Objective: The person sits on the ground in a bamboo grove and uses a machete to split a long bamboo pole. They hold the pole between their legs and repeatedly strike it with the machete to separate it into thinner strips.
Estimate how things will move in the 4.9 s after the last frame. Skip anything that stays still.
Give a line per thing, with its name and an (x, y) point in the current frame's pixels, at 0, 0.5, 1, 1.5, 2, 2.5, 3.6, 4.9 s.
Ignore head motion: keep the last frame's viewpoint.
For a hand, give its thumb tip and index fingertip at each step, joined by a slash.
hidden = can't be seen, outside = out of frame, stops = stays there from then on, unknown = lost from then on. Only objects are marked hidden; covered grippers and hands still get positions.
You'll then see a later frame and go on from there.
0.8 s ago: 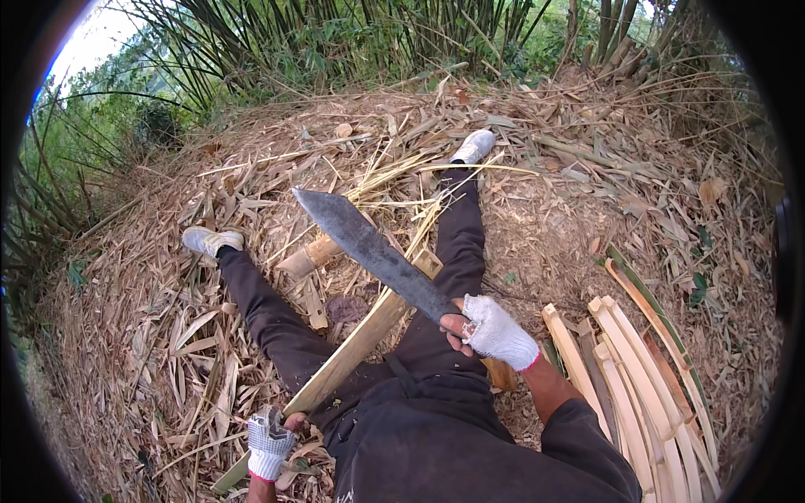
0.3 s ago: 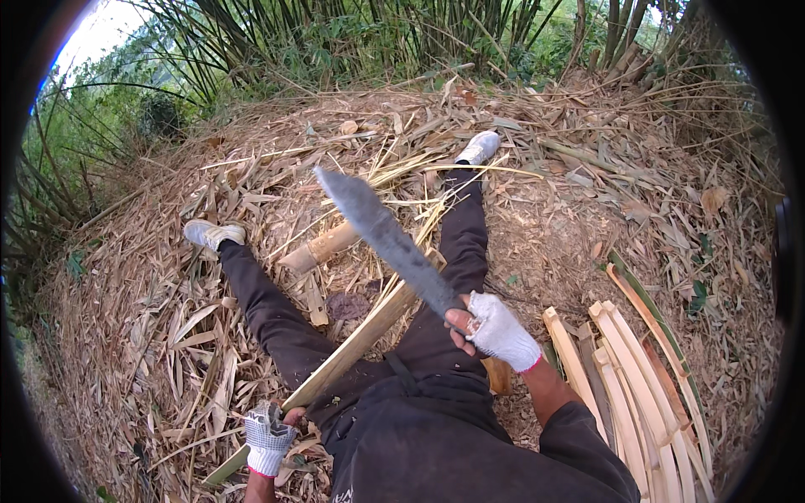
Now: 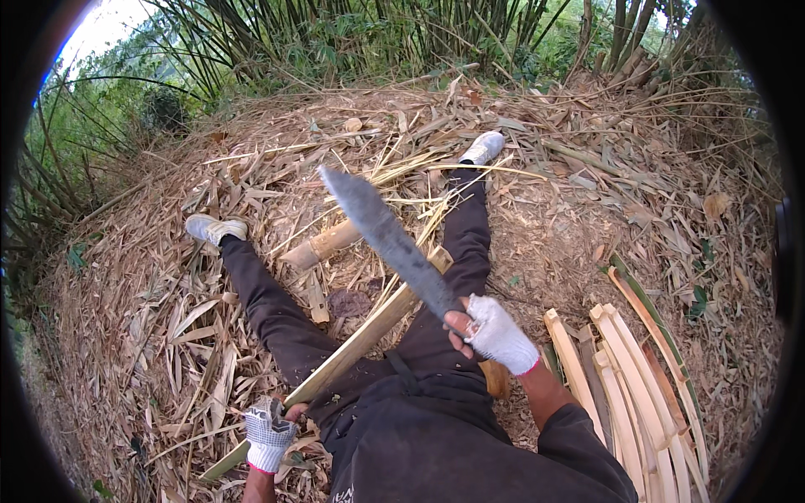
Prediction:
machete: (405, 258) (419, 252) (420, 251) (410, 256) (434, 238) (397, 279) (446, 226) (364, 330)
long flat bamboo slat: (342, 357) (345, 354) (345, 356) (345, 353) (343, 352) (346, 351) (358, 340) (366, 314)
left hand: (304, 409)/(281, 406) (306, 411)/(279, 414) (307, 411)/(283, 413) (305, 410)/(279, 412) (303, 409)/(280, 412) (308, 404)/(298, 422) (320, 384)/(329, 406) (332, 363)/(335, 380)
right hand: (447, 316)/(453, 328) (456, 310)/(461, 322) (460, 307)/(465, 323) (456, 314)/(464, 328) (465, 300)/(469, 315) (444, 328)/(451, 340) (472, 280)/(472, 295) (416, 365)/(426, 375)

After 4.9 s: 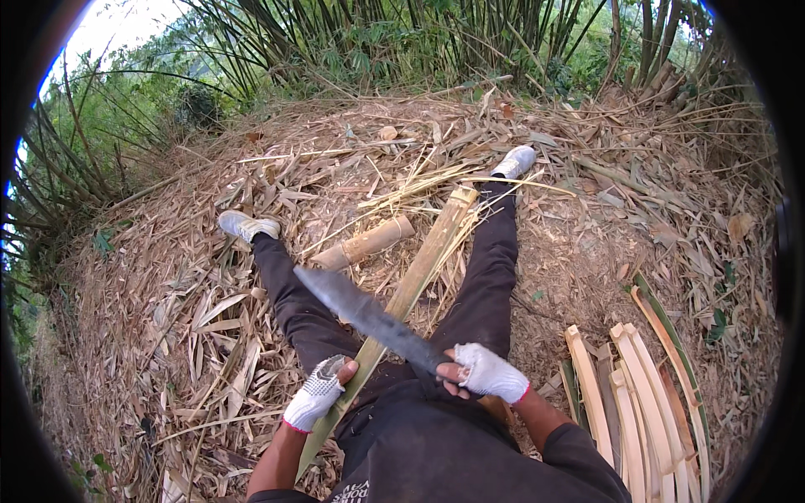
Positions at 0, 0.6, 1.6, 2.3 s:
machete: (390, 332) (497, 302) (499, 287) (494, 289)
long flat bamboo slat: (392, 317) (335, 279) (149, 194) (216, 181)
left hand: (355, 361)/(357, 378) (322, 290)/(348, 297) (112, 174)/(141, 161) (291, 276)/(296, 285)
right hand: (437, 370)/(446, 380) (501, 312)/(492, 319) (506, 303)/(496, 309) (503, 302)/(494, 309)

